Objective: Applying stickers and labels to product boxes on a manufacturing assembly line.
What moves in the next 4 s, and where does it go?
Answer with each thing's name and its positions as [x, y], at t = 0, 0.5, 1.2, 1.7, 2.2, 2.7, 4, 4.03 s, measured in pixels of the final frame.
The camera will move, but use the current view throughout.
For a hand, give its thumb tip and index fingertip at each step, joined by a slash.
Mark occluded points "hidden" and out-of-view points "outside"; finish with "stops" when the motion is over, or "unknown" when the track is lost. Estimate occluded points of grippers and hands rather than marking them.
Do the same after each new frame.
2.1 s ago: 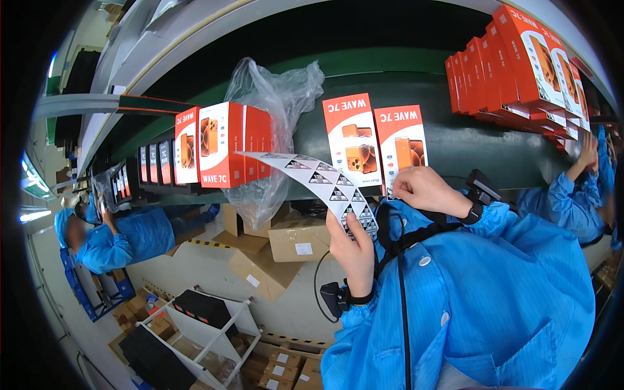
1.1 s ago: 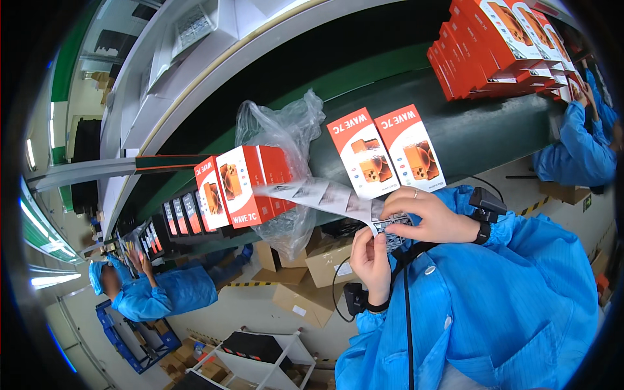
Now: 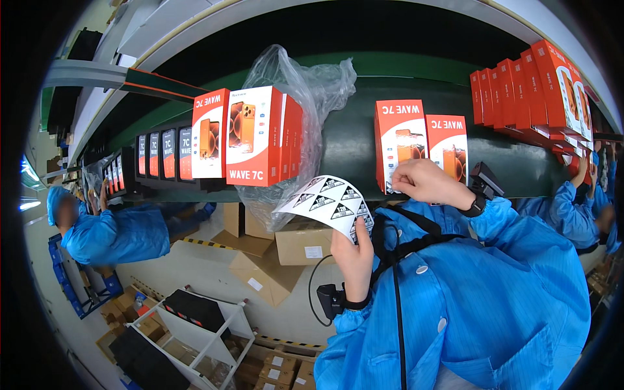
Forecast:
white sheet of triangular stickers: [330, 202] [326, 200] [371, 175] [458, 180] [461, 163] [465, 181] [383, 200] [383, 200]
red and white WAVE 7C box: [402, 144] [402, 144] [398, 140] [490, 175] [472, 168] stops
red and white WAVE 7C box: [448, 154] [448, 154] [443, 160] [508, 195] [490, 175] [495, 173] stops
left hand: [359, 220]/[353, 212] [360, 221]/[354, 213] [369, 173]/[373, 170] [474, 210]/[470, 203] [466, 191]/[465, 180] [475, 225]/[460, 203] [397, 221]/[391, 215] [397, 221]/[391, 215]
right hand: [398, 187]/[399, 186] [395, 186]/[398, 183] [456, 171]/[470, 152] [509, 210]/[507, 195] [489, 187]/[496, 180] [491, 216]/[492, 210] [426, 196]/[426, 195] [426, 196]/[426, 195]

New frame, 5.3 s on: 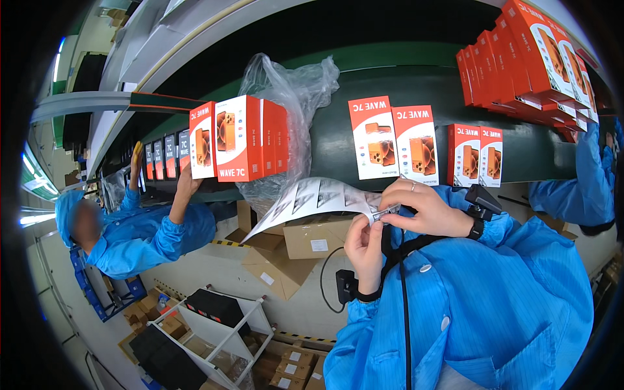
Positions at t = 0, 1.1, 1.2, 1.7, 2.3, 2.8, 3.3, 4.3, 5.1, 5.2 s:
white sheet of triangular stickers: [320, 197] [300, 188] [299, 187] [298, 192] [399, 166] [423, 157] [406, 173] [343, 167] [329, 182] [329, 181]
red and white WAVE 7C box: [373, 137] [373, 137] [373, 137] [373, 137] [459, 149] [469, 155] stops
red and white WAVE 7C box: [415, 145] [415, 145] [415, 145] [415, 145] [496, 165] [499, 156] stops
left hand: [378, 223]/[372, 215] [336, 216]/[333, 212] [337, 214]/[333, 210] [339, 200]/[339, 195] [432, 171]/[433, 175] [449, 171]/[449, 165] [418, 198]/[404, 177] [387, 199]/[378, 194] [354, 193]/[352, 194] [354, 193]/[352, 193]
right hand: [387, 221]/[384, 209] [371, 172]/[375, 170] [373, 172]/[375, 171] [388, 166]/[394, 154] [494, 176]/[501, 159] [491, 165]/[498, 156] [439, 183]/[437, 184] [399, 196]/[400, 189] [403, 181]/[403, 179] [403, 179]/[403, 178]

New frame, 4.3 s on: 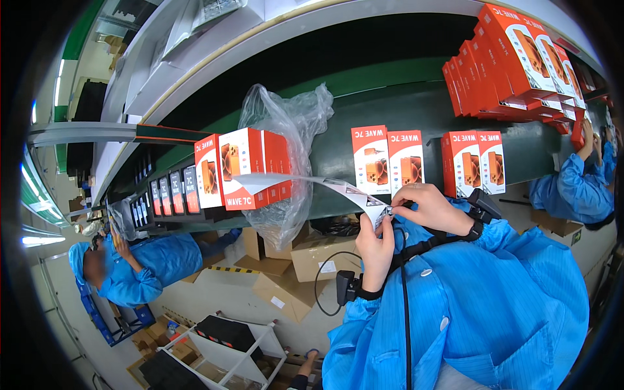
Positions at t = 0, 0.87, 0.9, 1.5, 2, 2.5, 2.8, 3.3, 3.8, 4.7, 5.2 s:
white sheet of triangular stickers: [343, 190] [331, 205] [331, 204] [338, 203] [346, 203] [349, 199] [322, 229] [330, 222] [330, 231] [338, 208] [369, 177]
red and white WAVE 7C box: [371, 160] [371, 160] [371, 160] [371, 160] [371, 160] [371, 160] [371, 160] [371, 160] [371, 160] [371, 160] [401, 158]
red and white WAVE 7C box: [407, 162] [407, 162] [407, 162] [407, 162] [407, 162] [407, 162] [407, 162] [407, 162] [407, 162] [407, 162] [437, 167]
left hand: [386, 217]/[378, 213] [355, 213]/[353, 214] [355, 214]/[353, 214] [357, 215]/[355, 213] [363, 214]/[361, 212] [372, 220]/[371, 214] [373, 220]/[373, 214] [359, 217]/[365, 214] [329, 231]/[341, 223] [335, 204]/[348, 200] [380, 187]/[384, 184]
right hand: [397, 212]/[398, 206] [401, 197]/[402, 196] [401, 196]/[401, 194] [401, 193]/[402, 194] [389, 202]/[385, 205] [388, 208]/[387, 196] [383, 220]/[379, 211] [373, 232]/[376, 226] [368, 189]/[371, 189] [384, 183]/[389, 173] [445, 183]/[452, 160]

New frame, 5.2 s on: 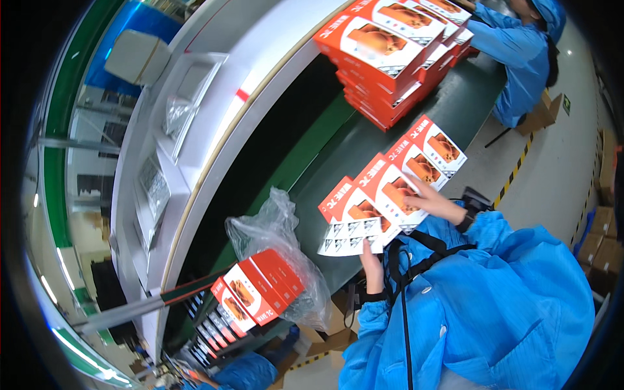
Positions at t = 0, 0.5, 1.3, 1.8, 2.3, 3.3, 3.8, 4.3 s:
white sheet of triangular stickers: [351, 237] [390, 183] [370, 262] [348, 267] [336, 277] [343, 278] [344, 278] [352, 274]
red and white WAVE 7C box: [357, 212] [415, 168] stops
red and white WAVE 7C box: [392, 193] [438, 146] stops
left hand: [363, 239]/[367, 232] [411, 198]/[399, 190] [364, 268]/[360, 264] [353, 275]/[351, 271] [346, 280]/[342, 275] [347, 281]/[341, 279] [349, 281]/[343, 278] [357, 273]/[351, 270]
right hand: [405, 202]/[400, 176] [446, 151]/[447, 134] [369, 249]/[366, 241] [356, 269]/[350, 264] [349, 274]/[346, 270] [358, 242]/[360, 240] [348, 261]/[347, 260] [358, 265]/[354, 260]

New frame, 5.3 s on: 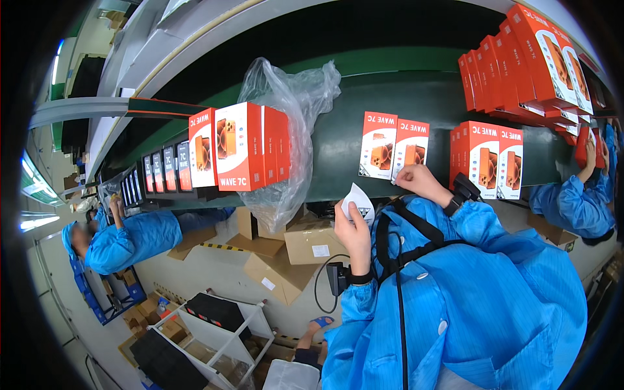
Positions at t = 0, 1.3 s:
right hand: [398, 183]/[399, 182] [401, 180]/[408, 170]

